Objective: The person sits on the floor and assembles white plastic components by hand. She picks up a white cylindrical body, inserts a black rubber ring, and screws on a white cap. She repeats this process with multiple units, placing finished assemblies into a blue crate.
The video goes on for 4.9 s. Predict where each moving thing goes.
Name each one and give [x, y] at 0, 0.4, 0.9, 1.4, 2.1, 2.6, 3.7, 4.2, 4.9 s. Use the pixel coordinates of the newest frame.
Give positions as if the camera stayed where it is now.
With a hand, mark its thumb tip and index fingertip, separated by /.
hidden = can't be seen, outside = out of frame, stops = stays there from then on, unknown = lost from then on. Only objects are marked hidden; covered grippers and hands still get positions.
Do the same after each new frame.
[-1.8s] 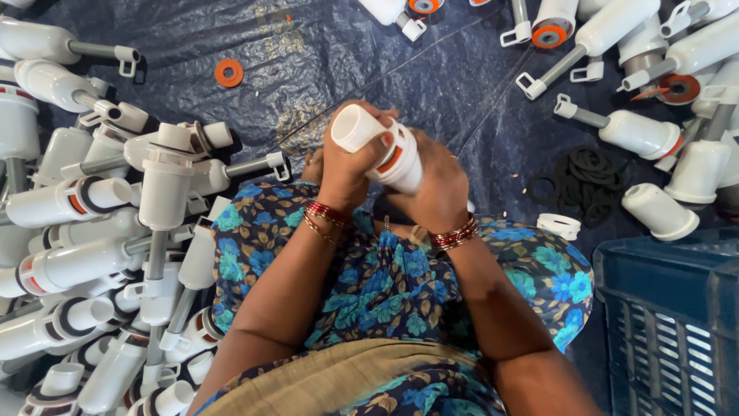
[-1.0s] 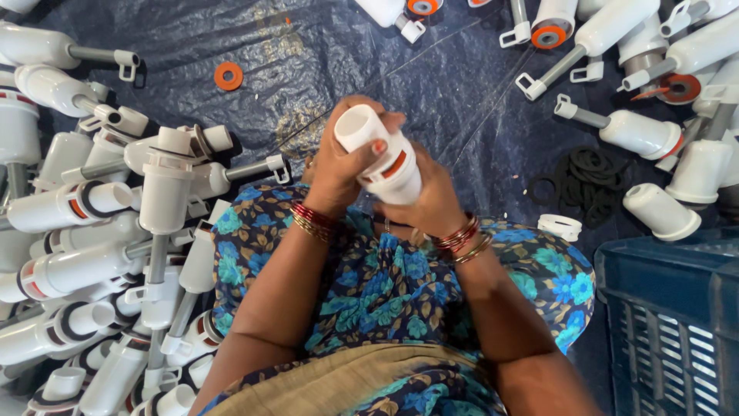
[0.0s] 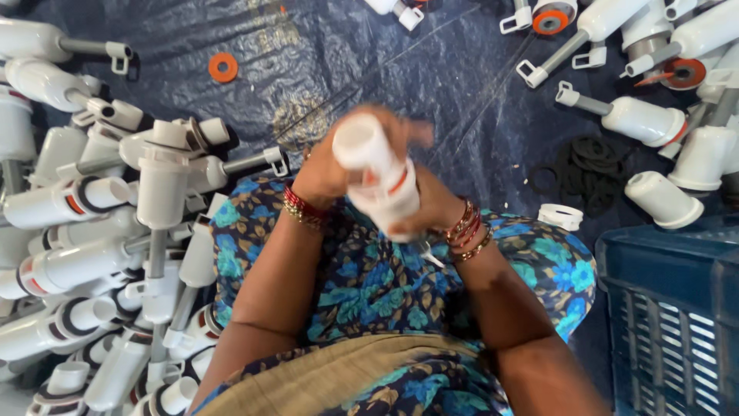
white plastic valve assembly with slotted cap: [379, 176] [380, 153] [376, 142] [380, 169] [435, 159] [433, 153] [444, 145] [168, 72] hidden
white valve body with grey stem and orange seal: [639, 120] [639, 120] [639, 120] [639, 120] [639, 120] [639, 120] [639, 120] [639, 120] [667, 94]
black rubber ring: hidden hidden hidden hidden hidden [515, 120] [440, 161] [206, 67] hidden
left hand: [379, 176]/[383, 132] [387, 152]/[380, 126] [384, 133]/[371, 116] [402, 179]/[394, 153] [451, 186]/[442, 133] [447, 183]/[438, 126] [433, 158]/[435, 119] [255, 92]/[205, 73] [360, 120]/[356, 104]
right hand: [387, 226]/[381, 153] [381, 192]/[394, 131] [370, 165]/[400, 123] [370, 196]/[395, 143] [521, 162]/[542, 154] [513, 141]/[533, 116] [440, 166]/[448, 131] [486, 111]/[511, 82] [608, 90]/[609, 99]

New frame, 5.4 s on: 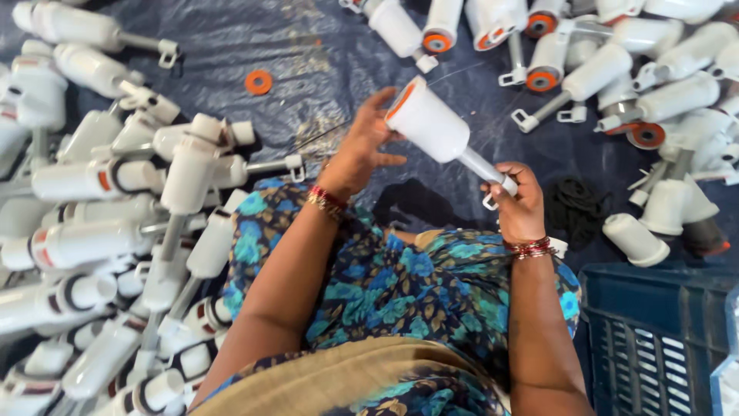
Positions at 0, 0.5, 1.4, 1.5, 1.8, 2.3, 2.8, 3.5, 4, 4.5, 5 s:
white valve body with grey stem and orange seal: [436, 127] [452, 160] [437, 135] [410, 133] [420, 135] [421, 140] [425, 139] [436, 142] [435, 143] [442, 146] [446, 147]
white slotted cap with threaded spout: hidden hidden hidden hidden hidden hidden outside [448, 185] [446, 190] [442, 194] [437, 200]
left hand: [393, 128]/[389, 97] [419, 153]/[409, 115] [404, 142]/[406, 133] [403, 155]/[404, 142] [400, 158]/[397, 142] [391, 144]/[384, 133] [410, 153]/[409, 143] [443, 165]/[445, 153] [441, 176]/[445, 167] [440, 179]/[441, 165] [437, 186]/[439, 170]
right hand: [495, 183]/[503, 167] [499, 178]/[497, 168] [508, 165]/[505, 169] [519, 165]/[519, 166] [669, 282]/[680, 272] [687, 361]/[708, 354] outside [474, 197]/[480, 173] [444, 202]/[464, 169] [458, 190]/[460, 173] [445, 193]/[455, 180]

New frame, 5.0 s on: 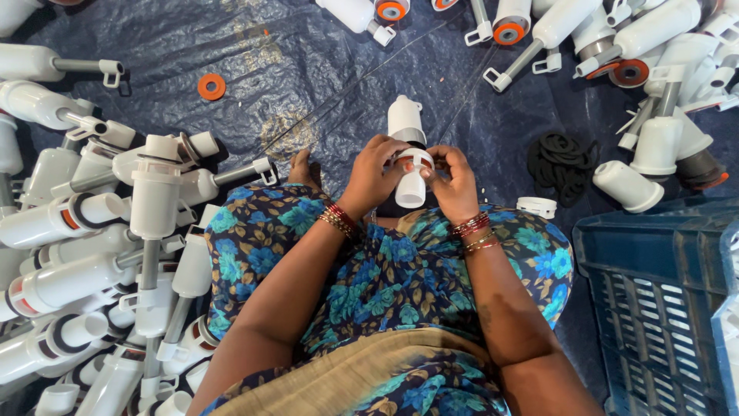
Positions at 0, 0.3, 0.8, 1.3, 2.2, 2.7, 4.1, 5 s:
white slotted cap with threaded spout: [412, 178] [410, 185] [412, 175] [410, 191] [408, 197] [406, 179] [404, 159] [411, 171]
left hand: [408, 164]/[408, 147] [405, 170]/[409, 155] [410, 170]/[406, 148] [409, 182]/[412, 164] [406, 184]/[405, 173] [405, 167]/[400, 151] [412, 156]/[397, 139] [425, 194]/[407, 144]
right hand: [419, 169]/[428, 153] [420, 174]/[423, 159] [424, 168]/[426, 154] [407, 184]/[419, 163] [408, 188]/[416, 168] [419, 175]/[423, 158] [420, 167]/[422, 153] [425, 163]/[425, 148]

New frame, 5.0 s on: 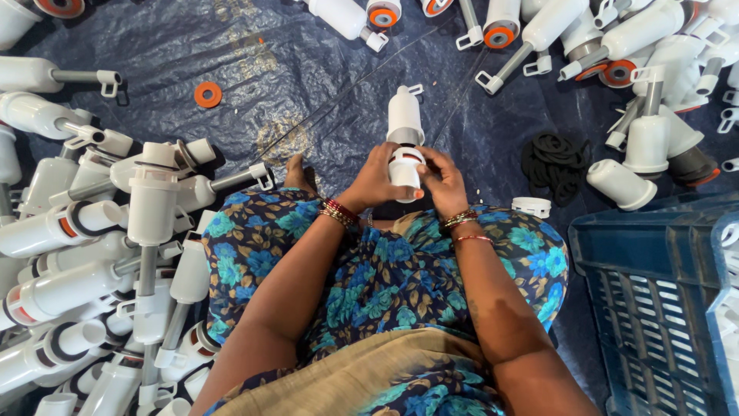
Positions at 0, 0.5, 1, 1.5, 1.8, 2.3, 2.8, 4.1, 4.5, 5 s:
white valve body with grey stem and orange seal: [404, 119] [402, 117] [402, 118] [401, 112] [400, 113] [398, 113] [399, 114] [422, 149] [413, 146] [397, 158]
white slotted cap with threaded spout: [405, 173] [405, 171] [406, 172] [404, 164] [403, 162] [401, 162] [401, 164] [366, 135] [358, 122] [351, 135]
left hand: [419, 196]/[401, 147] [419, 188]/[398, 142] [421, 191]/[396, 147] [422, 179]/[395, 144] [421, 179]/[392, 141] [418, 176]/[389, 143] [419, 179]/[389, 143] [327, 107]/[377, 117] [348, 117]/[369, 111] [360, 122]/[367, 112]
right hand: [419, 166]/[418, 151] [421, 167]/[418, 151] [419, 163]/[419, 151] outside [730, 300]/[731, 311] [718, 300]/[721, 310] [715, 297]/[719, 306] [429, 188]/[439, 125] [414, 170]/[423, 124] [395, 181]/[403, 128]

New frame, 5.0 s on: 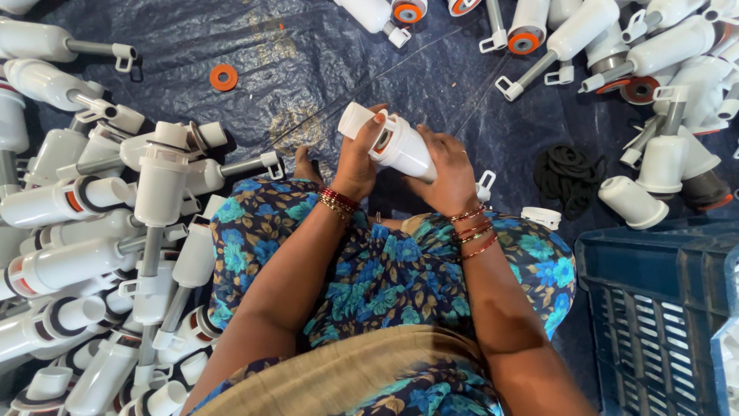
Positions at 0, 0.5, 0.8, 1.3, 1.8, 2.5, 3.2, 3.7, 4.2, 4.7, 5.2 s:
white valve body with grey stem and orange seal: [412, 156] [413, 161] [409, 163] [408, 167] [401, 165] [402, 168] [399, 168] [395, 169] [397, 165] [397, 188] [393, 179]
white slotted cap with threaded spout: [367, 129] [370, 130] [377, 132] [371, 134] [371, 132] [374, 137] [377, 135] [374, 142] [373, 144] [385, 161] [375, 152]
left hand: [379, 117]/[386, 107] [387, 127]/[396, 114] [396, 136]/[400, 117] [389, 144]/[386, 126] [392, 146]/[384, 116] [397, 151]/[389, 125] [395, 154]/[390, 132] [392, 149]/[382, 125] [393, 147]/[383, 128] [405, 180]/[403, 153] [396, 157]/[387, 134]
right hand: [408, 179]/[421, 126] [406, 184]/[418, 129] [398, 183]/[412, 129] [388, 192]/[392, 135] [386, 191]/[384, 136] [381, 195]/[384, 140] [378, 190]/[389, 138] [375, 182]/[388, 133] [373, 173]/[394, 138] [371, 198]/[378, 153] [369, 200]/[381, 146]

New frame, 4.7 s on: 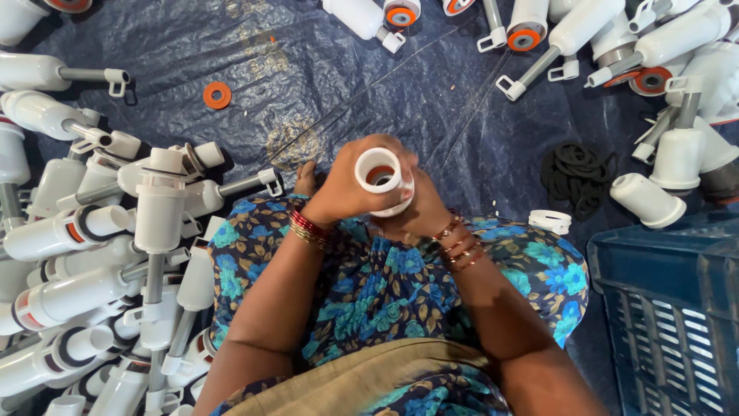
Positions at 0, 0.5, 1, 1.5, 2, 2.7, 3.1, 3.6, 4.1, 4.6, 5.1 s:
white valve body with grey stem and orange seal: [395, 200] [392, 189] [393, 180] [395, 186] [404, 205] [405, 175] [405, 171] [404, 168] [404, 163] [416, 191] [424, 196]
white slotted cap with threaded spout: [380, 174] [371, 164] [366, 159] [371, 168] [377, 199] [399, 169] [403, 166] [402, 163] [401, 160] [421, 179] [430, 184]
black rubber ring: hidden hidden hidden hidden hidden hidden hidden hidden [569, 153] [424, 178] [432, 187]
left hand: [402, 193]/[399, 165] [393, 168]/[382, 145] [389, 156]/[376, 141] [395, 168]/[383, 149] [411, 209]/[399, 184] [428, 181]/[410, 153] [430, 181]/[413, 154] [431, 177]/[412, 151] [432, 179]/[410, 143] [409, 173]/[429, 160] [414, 168]/[434, 155]
right hand: [370, 211]/[374, 164] [369, 211]/[378, 156] [365, 190]/[398, 143] [363, 192]/[386, 155] [378, 216]/[388, 173] [397, 196]/[398, 166] [552, 161]/[586, 147] [559, 178]/[615, 174] [584, 147]/[593, 138] [445, 176]/[446, 162] [454, 168]/[448, 165]

